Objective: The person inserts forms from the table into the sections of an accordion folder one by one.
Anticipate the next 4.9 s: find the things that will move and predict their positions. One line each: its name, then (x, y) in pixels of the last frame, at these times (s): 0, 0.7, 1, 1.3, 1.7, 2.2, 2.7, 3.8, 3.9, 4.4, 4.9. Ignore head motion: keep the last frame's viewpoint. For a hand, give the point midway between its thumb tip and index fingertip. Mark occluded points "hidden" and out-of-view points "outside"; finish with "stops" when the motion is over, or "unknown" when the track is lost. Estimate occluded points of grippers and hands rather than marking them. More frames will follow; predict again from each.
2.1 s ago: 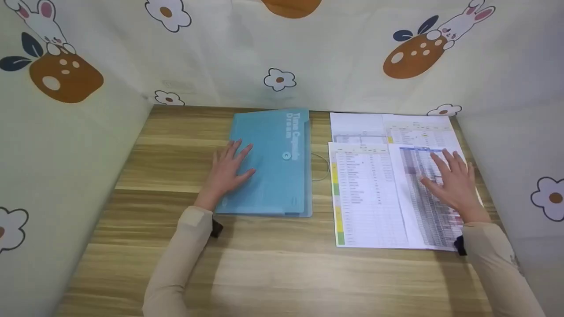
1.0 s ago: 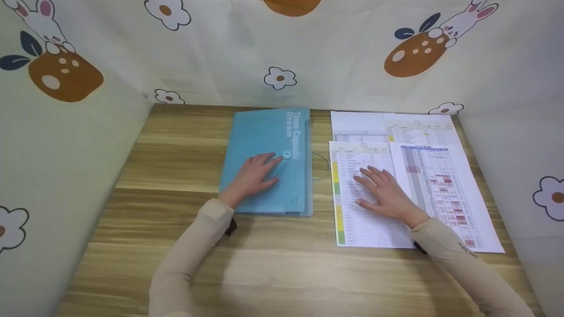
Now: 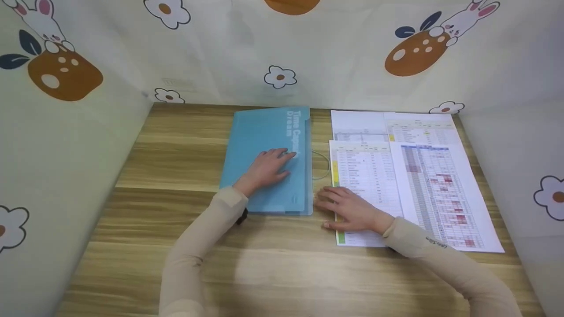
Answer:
left hand: (289, 165) (290, 156) (292, 155) (292, 155) (292, 157) (296, 156) (299, 155) (304, 159) (304, 158) (302, 153) (298, 144)

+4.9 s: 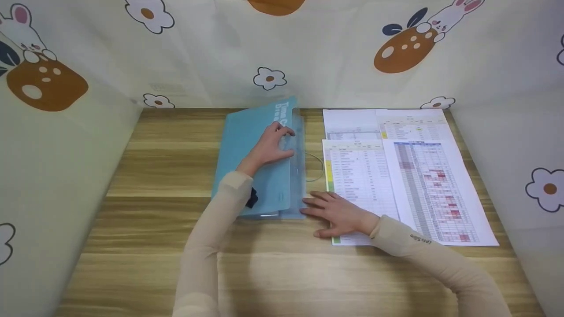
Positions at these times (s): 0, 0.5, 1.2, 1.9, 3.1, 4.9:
left hand: (290, 145) (287, 139) (278, 133) stops
right hand: (305, 225) (305, 226) (306, 226) (306, 225) (393, 160) (467, 179)

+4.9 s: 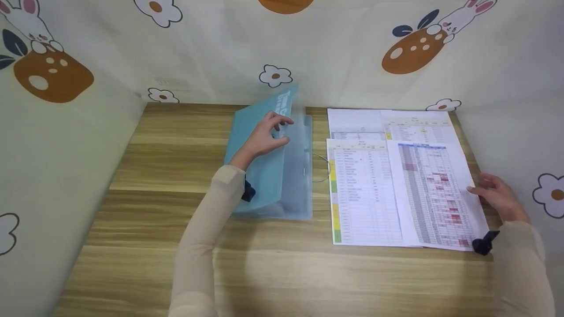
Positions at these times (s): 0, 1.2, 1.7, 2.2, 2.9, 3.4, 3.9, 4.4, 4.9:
blue accordion folder: (268, 158) (269, 159) (269, 158) (269, 159) (269, 159) (269, 159) (269, 159) (287, 146) (287, 146)
form with blue header and red cells: (438, 193) (431, 193) (433, 190) (435, 187) (430, 166) (421, 161) (412, 156) (403, 151) (384, 153)
left hand: (287, 133) (288, 133) (288, 134) (288, 133) (289, 134) (288, 134) (290, 134) (308, 124) (310, 124)
right hand: (470, 183) (460, 196) unknown

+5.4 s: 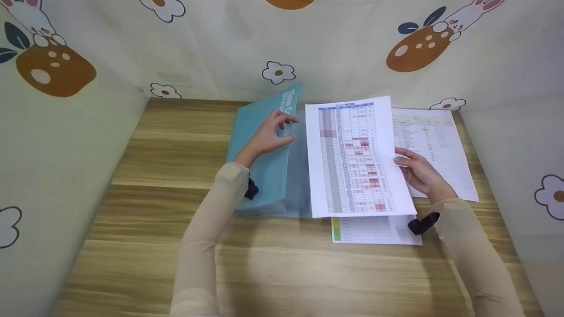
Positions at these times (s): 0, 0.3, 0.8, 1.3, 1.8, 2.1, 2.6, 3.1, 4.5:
form with blue header and red cells: (356, 158) (351, 152) (340, 146) (329, 150) (322, 151) (315, 151) (308, 151) (304, 151) (300, 152)
right hand: (390, 157) (384, 153) (376, 150) (363, 154) (354, 154) (349, 152) (338, 152) (328, 152) (312, 167)

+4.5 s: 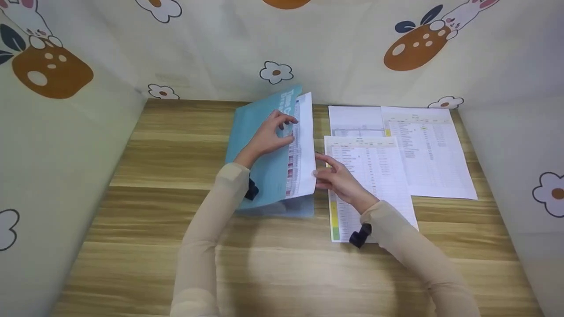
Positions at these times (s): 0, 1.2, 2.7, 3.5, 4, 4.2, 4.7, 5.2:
right hand: (311, 167) (292, 171) (333, 157) (399, 153) (402, 168) (401, 171) stops

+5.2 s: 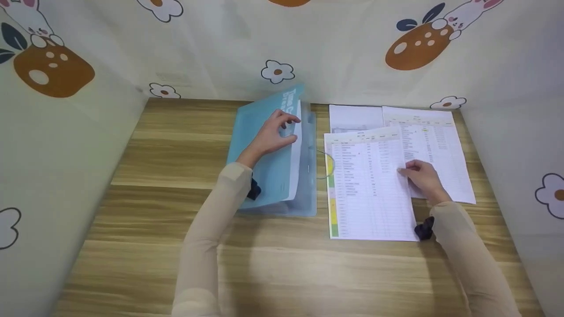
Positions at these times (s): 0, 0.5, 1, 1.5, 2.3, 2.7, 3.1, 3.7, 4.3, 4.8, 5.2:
form with yellow and green margin: (368, 183) (377, 179) (387, 158) (381, 142) (359, 150) (347, 155) (339, 156) (330, 155) (323, 153) stops
right hand: (398, 171) (411, 163) (423, 155) (414, 149) (391, 154) (381, 151) (373, 149) (364, 146) (354, 142) (347, 141) (343, 151)

